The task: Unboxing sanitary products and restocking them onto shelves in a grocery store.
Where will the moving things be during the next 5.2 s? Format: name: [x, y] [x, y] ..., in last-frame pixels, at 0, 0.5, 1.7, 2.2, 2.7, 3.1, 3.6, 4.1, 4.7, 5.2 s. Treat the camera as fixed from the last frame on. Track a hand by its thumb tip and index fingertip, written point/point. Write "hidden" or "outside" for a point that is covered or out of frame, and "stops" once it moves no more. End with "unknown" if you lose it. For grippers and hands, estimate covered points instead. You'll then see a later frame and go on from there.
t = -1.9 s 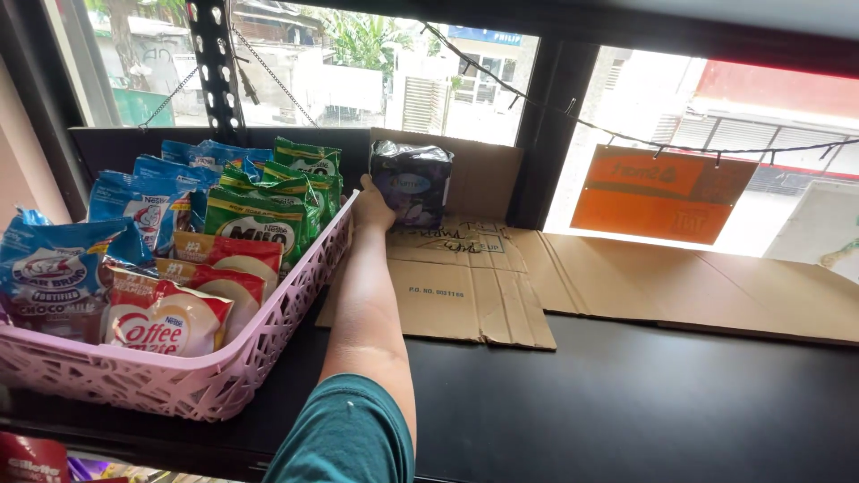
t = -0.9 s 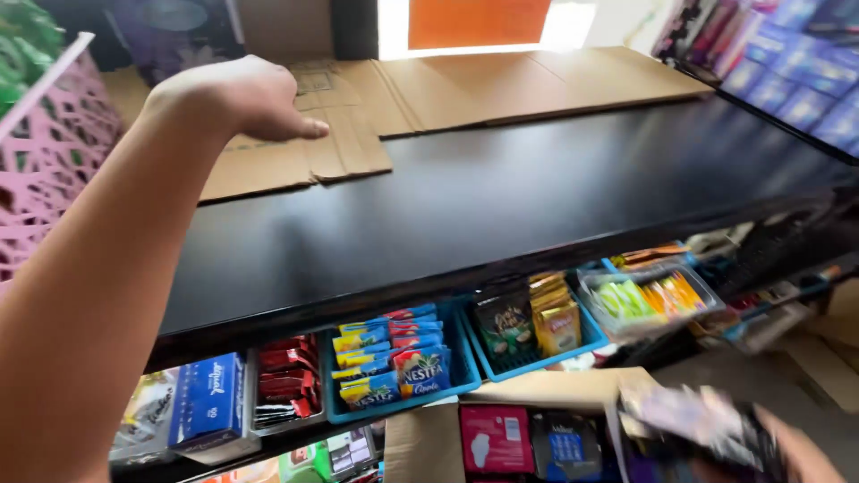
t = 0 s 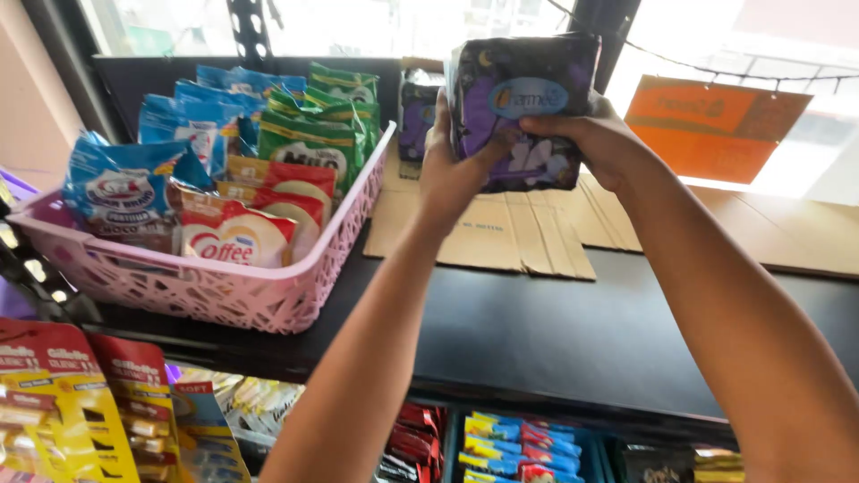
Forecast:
dark purple Charmee pad pack: [523, 114] [463, 44] [459, 46] hidden hidden hidden hidden hidden hidden hidden
left hand: [503, 146]/[448, 91] [492, 196]/[472, 144] [481, 215]/[471, 193] [614, 300]/[596, 283] outside outside outside outside outside outside
right hand: [526, 124]/[533, 96] [461, 45]/[499, 27] [446, 126]/[461, 90] [813, 453]/[858, 416] outside outside outside outside outside outside

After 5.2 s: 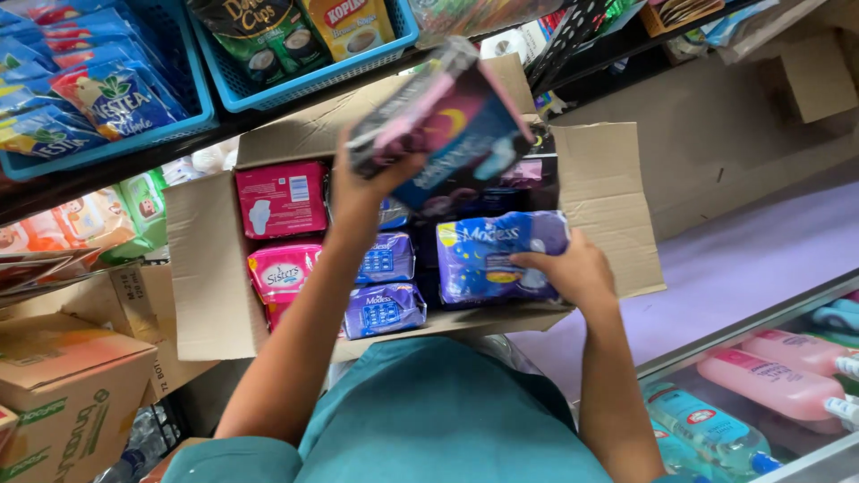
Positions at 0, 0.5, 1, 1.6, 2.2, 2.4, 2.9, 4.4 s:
black and pink Whisper pack: [440, 134] [459, 242] [479, 245] [470, 244] stops
large blue-purple Modess pack: [501, 256] [588, 233] [566, 238] [544, 255] [564, 266] [545, 272] [462, 232] outside
open cardboard box: [403, 235] [403, 235] [403, 235] [403, 235] [411, 252] [419, 252] [425, 251] [426, 230]
left hand: [424, 166]/[387, 121] [454, 278]/[422, 216] [478, 270]/[464, 219] [376, 248]/[351, 174] [236, 245]/[202, 232] [242, 251]/[222, 248] [245, 251]/[238, 258] [570, 22]/outside
right hand: [516, 258]/[559, 244] [582, 246]/[657, 236] [554, 256]/[638, 229] [538, 267]/[611, 230] [589, 273]/[630, 262] [585, 279]/[596, 263] [530, 234]/[517, 217] [700, 12]/outside

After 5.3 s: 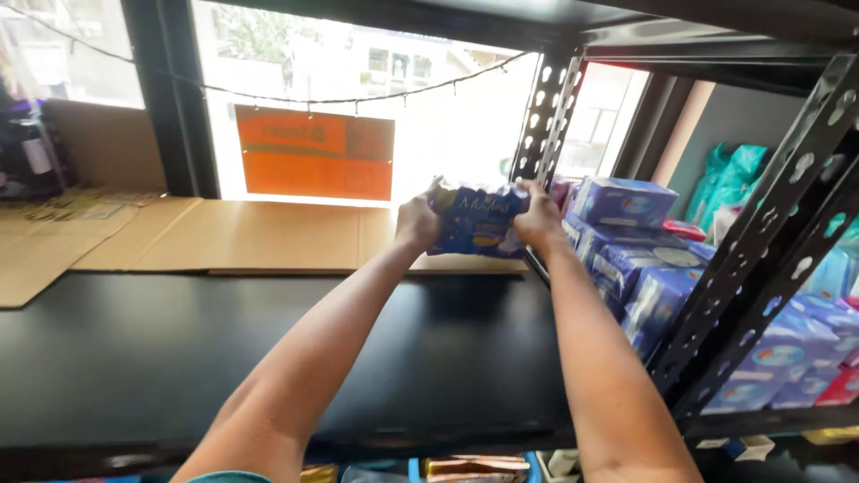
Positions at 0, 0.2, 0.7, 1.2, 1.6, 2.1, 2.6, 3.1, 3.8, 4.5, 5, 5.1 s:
large blue-purple Modess pack: [478, 220] [484, 216] [494, 203] hidden hidden hidden hidden hidden hidden hidden hidden hidden
large blue-purple Modess pack: outside outside outside outside outside outside outside outside outside outside [486, 244] [502, 200]
left hand: [439, 203]/[438, 175] [449, 230]/[446, 178] [454, 220]/[435, 170] [483, 251]/[476, 210] outside outside outside outside outside outside [430, 275]/[377, 220] [448, 215]/[411, 167]
right hand: [514, 217]/[523, 179] [517, 221]/[522, 184] [529, 209]/[535, 178] [466, 193]/[468, 175] outside outside outside outside outside outside [509, 279]/[563, 230] [520, 219]/[567, 182]

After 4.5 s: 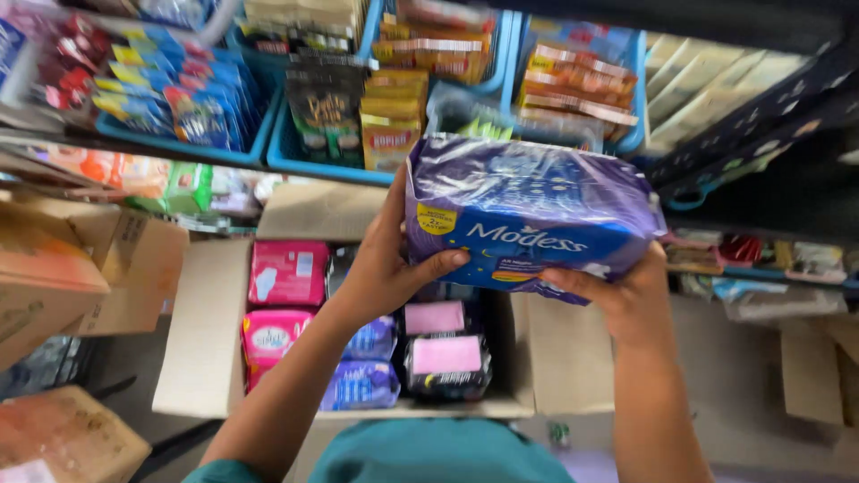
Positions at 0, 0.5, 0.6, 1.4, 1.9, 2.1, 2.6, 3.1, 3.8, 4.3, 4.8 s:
large blue-purple Modess pack: [530, 217] hidden hidden outside hidden hidden hidden hidden hidden hidden hidden
black and blue Modess pack: [364, 277] [364, 277] [364, 277] [364, 277] [364, 277] [364, 277] [364, 277] [356, 273] [481, 273] [325, 259] [291, 295]
black and blue Modess pack: hidden hidden hidden hidden hidden hidden hidden hidden [362, 269] [382, 279] [397, 287]
left hand: [463, 264]/[408, 163] outside outside outside outside outside [374, 328]/[355, 288] [388, 378]/[358, 330] [413, 311]/[388, 275] [335, 296]/[303, 246] [289, 322]/[284, 301]
right hand: [552, 279]/[574, 219] outside outside outside outside outside [418, 295]/[424, 255] [362, 304]/[376, 243] [479, 305]/[523, 268] [426, 264]/[437, 258] [384, 271]/[380, 276]

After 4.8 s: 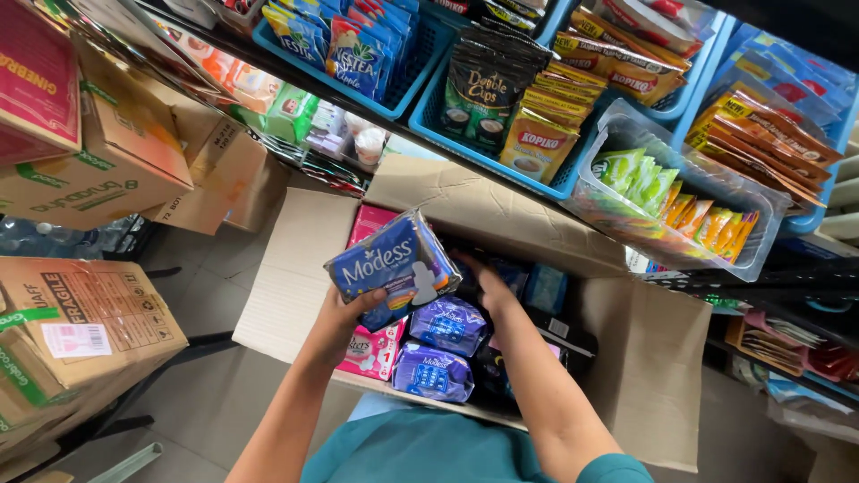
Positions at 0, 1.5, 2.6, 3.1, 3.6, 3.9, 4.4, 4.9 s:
black and blue Modess pack: [392, 270] [600, 365] [606, 337] [731, 377] hidden hidden outside outside
black and blue Modess pack: [463, 272] [756, 403] outside outside hidden hidden hidden hidden
left hand: [383, 295]/[377, 268] [549, 378]/[547, 314] [565, 354]/[545, 255] [618, 378]/[628, 280] unknown
right hand: [456, 253]/[449, 255] [774, 420]/[740, 362] outside outside/[800, 391] unknown

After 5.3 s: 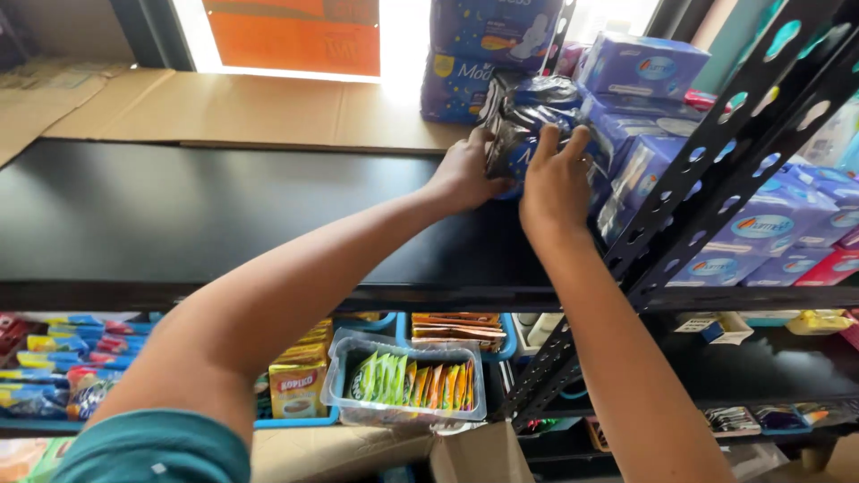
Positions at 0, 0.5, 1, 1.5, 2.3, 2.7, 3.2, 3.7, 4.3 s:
black and blue Modess pack: [540, 148] [470, 207] hidden hidden hidden hidden hidden hidden hidden
left hand: [510, 187]/[489, 137] [418, 334]/[408, 302] outside outside outside outside outside outside outside
right hand: [545, 171]/[555, 129] [431, 429]/[436, 416] outside outside/[418, 470] outside outside outside outside outside

